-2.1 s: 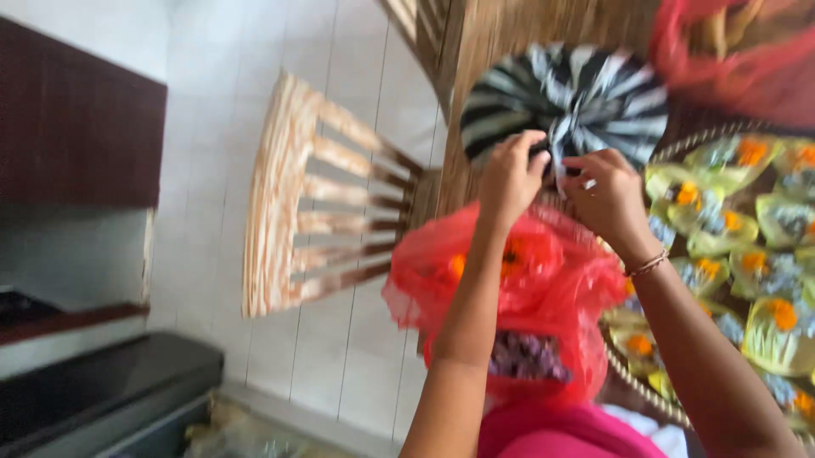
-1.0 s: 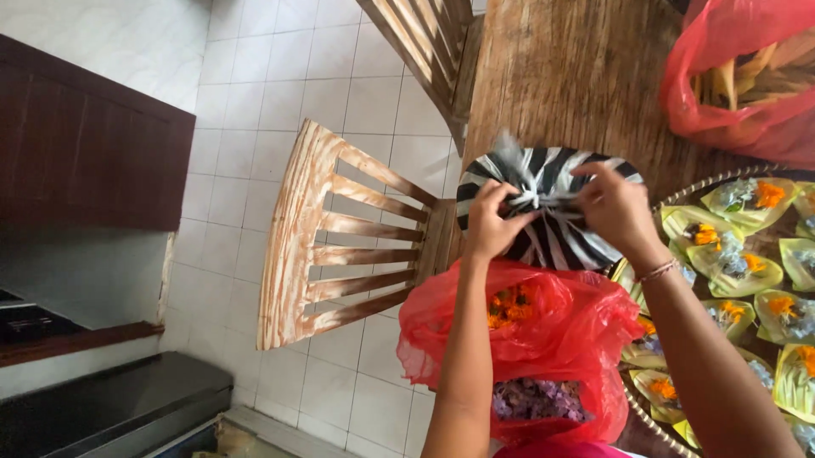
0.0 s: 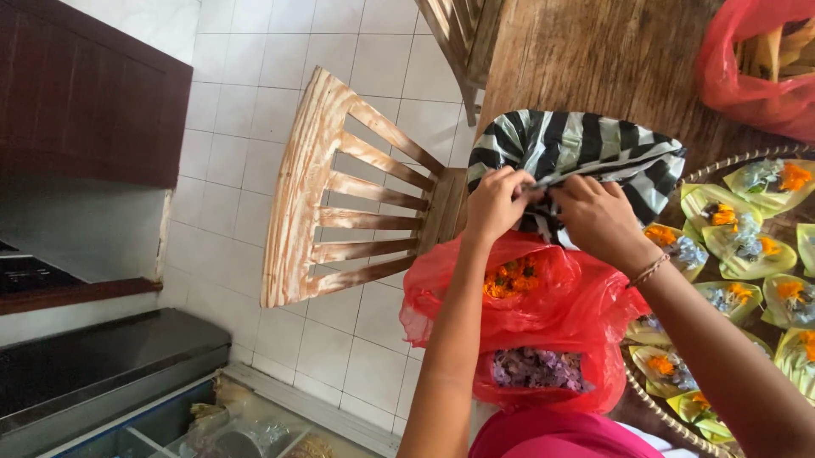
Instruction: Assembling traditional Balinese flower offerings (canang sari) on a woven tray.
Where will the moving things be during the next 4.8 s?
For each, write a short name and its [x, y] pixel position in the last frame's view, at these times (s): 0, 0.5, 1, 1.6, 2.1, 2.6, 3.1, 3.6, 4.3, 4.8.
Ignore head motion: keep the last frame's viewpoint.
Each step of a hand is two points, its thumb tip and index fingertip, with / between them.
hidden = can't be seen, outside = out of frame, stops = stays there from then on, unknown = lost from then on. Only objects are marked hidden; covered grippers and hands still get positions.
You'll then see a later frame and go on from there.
black-and-white striped plastic bag: [573, 168] [572, 176] [562, 185] [571, 187] [568, 182] [573, 185] [580, 187] [582, 197] stops
bunch of shredded green leaves: hidden hidden hidden hidden hidden hidden [579, 217] [595, 222] [607, 223] [604, 240]
left hand: [540, 192]/[529, 187] [503, 170]/[508, 169] [451, 215]/[445, 187] [502, 245]/[507, 186] [544, 225]/[557, 191] [575, 260]/[568, 182] [587, 255]/[556, 189] [578, 241]/[574, 203] [596, 270]/[567, 218] [564, 208]/[597, 215]
right hand: [568, 212]/[555, 199] [555, 194]/[545, 179] [627, 231]/[650, 204] [592, 245]/[603, 171] [557, 174]/[570, 164] [586, 245]/[588, 200] [590, 232]/[604, 212] [593, 251]/[592, 196] [644, 219]/[647, 209] [616, 265]/[619, 242]

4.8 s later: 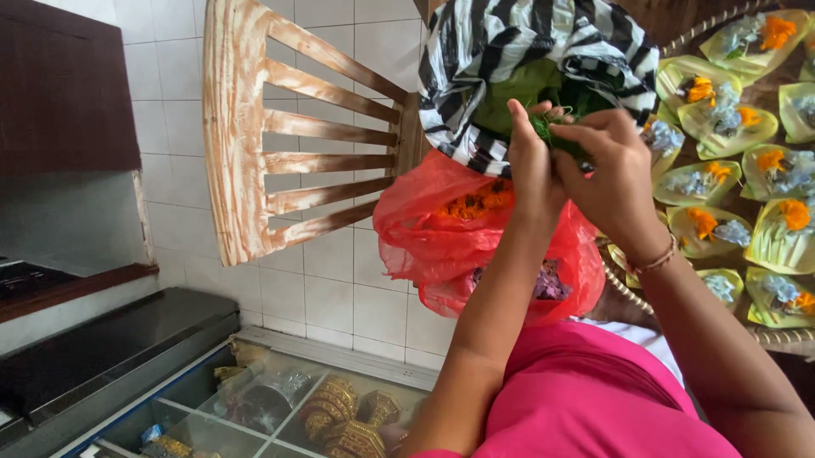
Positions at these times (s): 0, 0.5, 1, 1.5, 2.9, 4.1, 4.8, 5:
bunch of shredded green leaves: [550, 131] [637, 166] [603, 196] [619, 211] [591, 223] [682, 174] [696, 173] [696, 173]
left hand: [509, 106]/[545, 107] [614, 121]/[637, 150] [608, 149]/[626, 176] [632, 162]/[652, 186] [594, 194]/[606, 212] [659, 153]/[658, 148] [533, 106]/[524, 82] [551, 143]/[535, 88]
right hand: [559, 154]/[558, 126] [698, 183]/[693, 172] [702, 143]/[698, 124] [662, 135]/[676, 121] [645, 201]/[669, 185] [714, 186]/[721, 170] [565, 121]/[562, 106] [582, 117]/[577, 108]

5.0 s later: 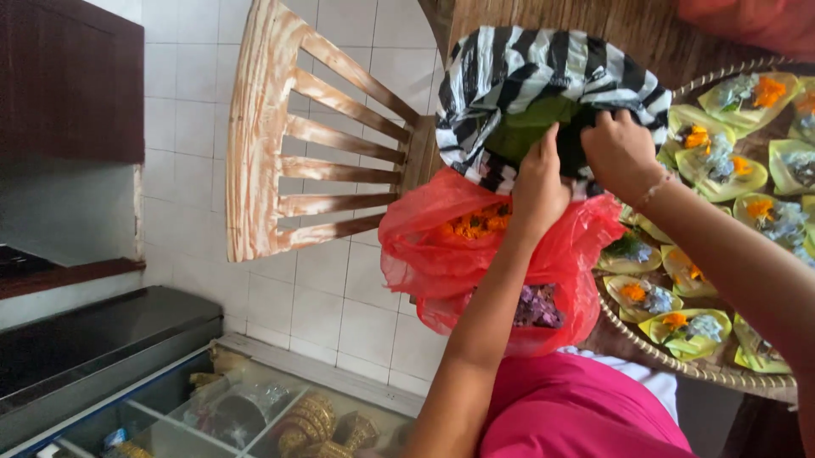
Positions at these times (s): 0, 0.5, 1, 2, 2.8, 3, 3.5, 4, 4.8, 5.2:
bunch of shredded green leaves: hidden [564, 142] [555, 134] [724, 237] [670, 272] [654, 263] [689, 276] [726, 305] [701, 290] [698, 276]
left hand: [568, 175]/[557, 122] [584, 170]/[544, 109] [575, 161]/[538, 118] [699, 198]/[706, 214] [627, 224]/[643, 242] [634, 218]/[652, 240] [674, 237]/[685, 249] [734, 267]/[718, 290] [671, 244]/[684, 250] [648, 234]/[673, 249]
right hand: [598, 153]/[594, 145] [589, 140]/[581, 127] [569, 131]/[591, 124] [732, 262]/[763, 253] [750, 309]/[748, 294] [672, 306]/[668, 291] [744, 270]/[721, 261] [749, 308]/[740, 296] [747, 313]/[742, 299] [746, 304]/[742, 294]

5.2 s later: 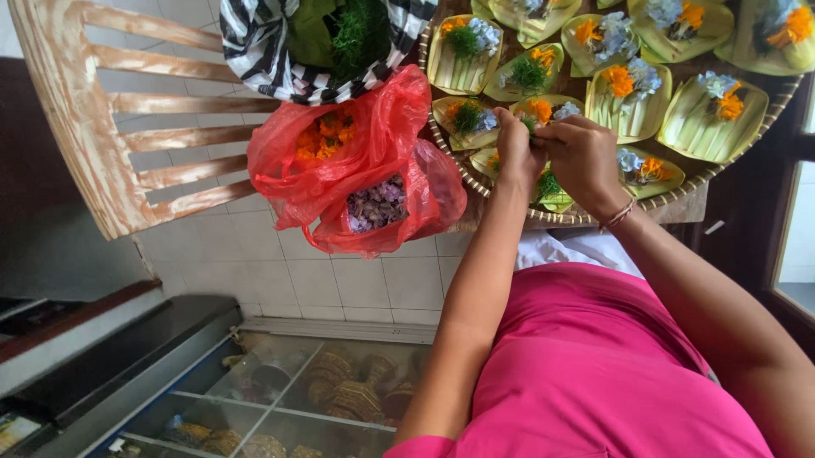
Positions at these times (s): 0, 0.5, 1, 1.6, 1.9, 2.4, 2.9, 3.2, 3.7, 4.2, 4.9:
bunch of shredded green leaves: [530, 129] [507, 132] [507, 131] [568, 119] [564, 131] [584, 129] [643, 118] [630, 131] [634, 144] hidden hidden
left hand: [498, 105]/[525, 111] [469, 121]/[496, 114] [474, 107]/[496, 115] [532, 84]/[562, 98] [530, 103]/[556, 114] [546, 91]/[572, 113] [600, 78]/[626, 106] [593, 94]/[624, 113] [643, 120]/[650, 102] [613, 101]/[631, 104] [591, 85]/[596, 91]
right hand: [545, 138]/[537, 129] [557, 127]/[549, 120] [551, 120]/[552, 112] [584, 115]/[575, 104] [640, 75]/[642, 58] [633, 95]/[664, 80] [671, 121]/[674, 111] [753, 111]/[763, 104] [724, 133]/[710, 112] [653, 155]/[662, 133] [631, 157]/[638, 137]

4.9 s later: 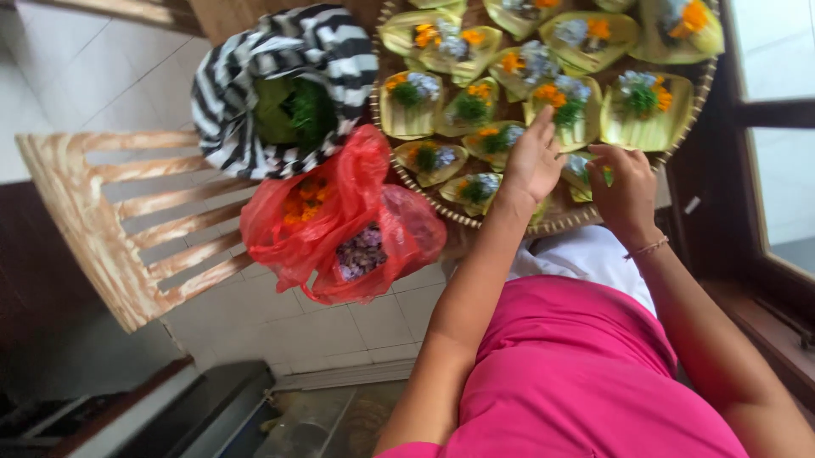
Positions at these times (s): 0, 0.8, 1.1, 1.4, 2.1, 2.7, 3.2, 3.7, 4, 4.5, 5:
bunch of shredded green leaves: hidden [290, 116] [273, 123] [290, 111] [316, 110] [479, 103] [463, 101] [475, 81] [482, 70] [470, 66] [458, 89]
left hand: [537, 108]/[546, 108] [291, 135]/[264, 117] [296, 133]/[227, 111] [313, 137]/[256, 102] [270, 109]/[293, 85] [459, 96]/[485, 85] [436, 98]/[457, 89] [432, 53]/[468, 56] [440, 47]/[485, 55] [433, 57]/[453, 66] [430, 66]/[451, 73]
right hand: [587, 166]/[589, 149] [307, 117]/[298, 104] [275, 123]/[278, 101] [296, 119]/[300, 105] [329, 109]/[322, 107] [483, 114]/[470, 101] [497, 70]/[496, 61] [494, 54]/[508, 42] [475, 57]/[471, 38] [462, 42]/[458, 41] [451, 24]/[455, 11]

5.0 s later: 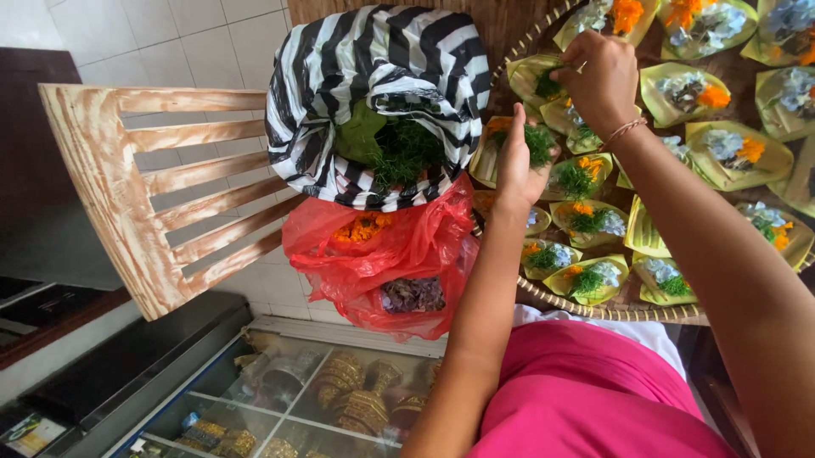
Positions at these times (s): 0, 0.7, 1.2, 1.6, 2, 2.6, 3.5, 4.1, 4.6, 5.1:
bunch of shredded green leaves: [539, 144] [629, 177] [601, 187] [605, 186] [660, 146] [667, 147] [679, 148] [635, 172] hidden hidden
left hand: [515, 110]/[535, 122] [594, 138]/[630, 141] [571, 158]/[598, 168] [586, 141]/[610, 166] [644, 89]/[673, 135] [636, 89]/[647, 122] [631, 114]/[661, 136] [619, 132]/[640, 140] [682, 150]/[681, 125] [746, 133]/[788, 125]
right hand: [558, 74]/[567, 60] [644, 184]/[649, 172] [674, 185]/[676, 182] [645, 160]/[662, 151] [673, 162]/[669, 127] [695, 81]/[702, 75] [707, 158]/[712, 142] [728, 159]/[728, 146] [725, 207]/[729, 180] outside

